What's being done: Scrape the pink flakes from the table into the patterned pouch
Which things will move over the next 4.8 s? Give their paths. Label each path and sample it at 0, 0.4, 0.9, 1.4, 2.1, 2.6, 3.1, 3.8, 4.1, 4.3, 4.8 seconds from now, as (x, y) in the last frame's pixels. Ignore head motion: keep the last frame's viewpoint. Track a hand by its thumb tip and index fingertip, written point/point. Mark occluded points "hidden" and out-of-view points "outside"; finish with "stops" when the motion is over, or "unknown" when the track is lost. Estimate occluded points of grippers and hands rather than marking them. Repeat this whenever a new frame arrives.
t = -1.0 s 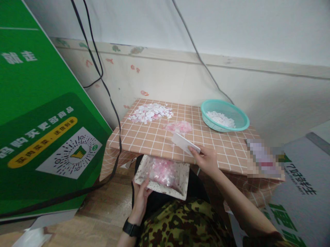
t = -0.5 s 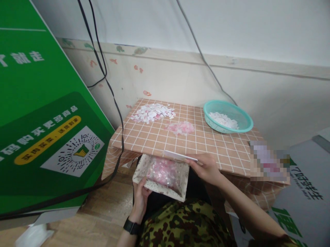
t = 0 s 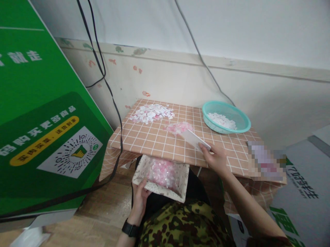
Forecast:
white plastic scraper card: (195, 141) (187, 135) (188, 134) (187, 137) (198, 138) (189, 140) (191, 143) (187, 142) (181, 140) (179, 139) (176, 159)
right hand: (201, 146)/(199, 144) (192, 139)/(189, 137) (194, 137)/(193, 141) (193, 138)/(193, 143) (203, 140)/(203, 145) (194, 141)/(195, 147) (195, 144)/(196, 150) (192, 145)/(191, 150) (187, 144)/(185, 144) (184, 143)/(181, 143) (184, 161)/(179, 161)

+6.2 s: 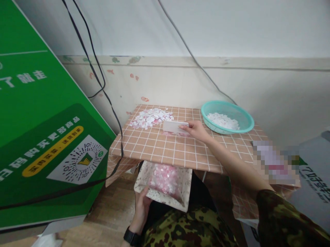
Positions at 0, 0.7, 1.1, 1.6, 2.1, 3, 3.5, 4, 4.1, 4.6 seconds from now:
white plastic scraper card: (175, 127) (184, 130) (183, 130) (182, 133) (180, 133) (177, 140) (171, 157) (173, 128) (171, 131) (180, 131)
right hand: (181, 126)/(187, 132) (187, 126)/(191, 132) (186, 129)/(191, 134) (186, 131)/(191, 134) (184, 132)/(188, 136) (181, 140)/(186, 143) (176, 156)/(181, 159) (177, 127)/(183, 132) (174, 130)/(179, 134) (182, 128)/(185, 131)

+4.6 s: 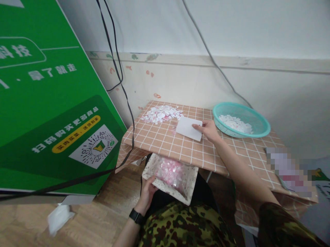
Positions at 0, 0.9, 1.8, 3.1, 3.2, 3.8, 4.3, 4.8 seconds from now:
white plastic scraper card: (189, 128) (183, 128) (185, 129) (177, 124) (175, 124) (176, 127) (177, 130) (170, 131)
right hand: (192, 125)/(194, 129) (187, 127)/(189, 131) (189, 128)/(191, 131) (179, 123)/(180, 126) (177, 124)/(179, 127) (178, 126)/(181, 129) (180, 129)/(183, 134) (172, 129)/(178, 134)

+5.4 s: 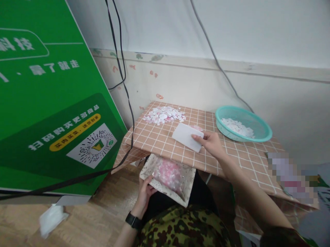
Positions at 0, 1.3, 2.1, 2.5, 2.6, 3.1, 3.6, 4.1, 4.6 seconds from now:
white plastic scraper card: (188, 137) (195, 136) (180, 156) (192, 132) (189, 130) (189, 131) (189, 136) (186, 137) (182, 148)
pile of pink flakes: (196, 128) (179, 129) (190, 131) (186, 130) (185, 130) (181, 128) (177, 127) (191, 127) (192, 131)
right hand: (193, 137)/(196, 143) (198, 135)/(201, 142) (186, 153)/(189, 158) (195, 130)/(196, 135) (192, 129)/(194, 133) (192, 130)/(195, 134) (194, 133)/(198, 137) (190, 134)/(193, 139) (189, 146)/(192, 150)

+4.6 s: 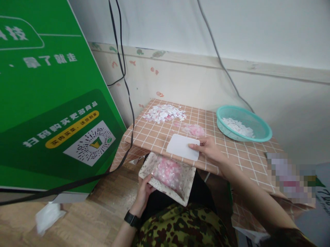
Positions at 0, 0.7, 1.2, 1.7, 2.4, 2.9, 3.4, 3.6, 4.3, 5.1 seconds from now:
white plastic scraper card: (183, 147) (181, 132) (182, 152) (219, 139) (215, 138) outside (318, 146) (293, 142) (211, 137) (205, 138)
right hand: (190, 145)/(192, 149) (185, 132)/(188, 136) (190, 149)/(189, 153) (224, 138)/(227, 146) (223, 139)/(221, 143) outside/(321, 147) (326, 152)/(319, 158) (298, 151)/(291, 150) (217, 137)/(222, 147) (212, 139)/(216, 149)

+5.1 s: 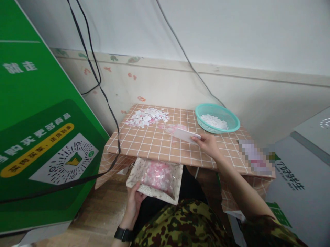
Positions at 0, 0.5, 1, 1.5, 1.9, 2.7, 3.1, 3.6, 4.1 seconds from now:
white plastic scraper card: (186, 136) (186, 138) (185, 145) (184, 151) (188, 146) (186, 146) (179, 136) (176, 132) (177, 133)
right hand: (192, 136)/(198, 144) (191, 138)/(195, 146) (190, 144)/(190, 148) (190, 156)/(187, 155) (192, 148)/(193, 155) (191, 149)/(190, 152) (184, 138)/(185, 144) (182, 134)/(182, 136) (182, 132)/(186, 138)

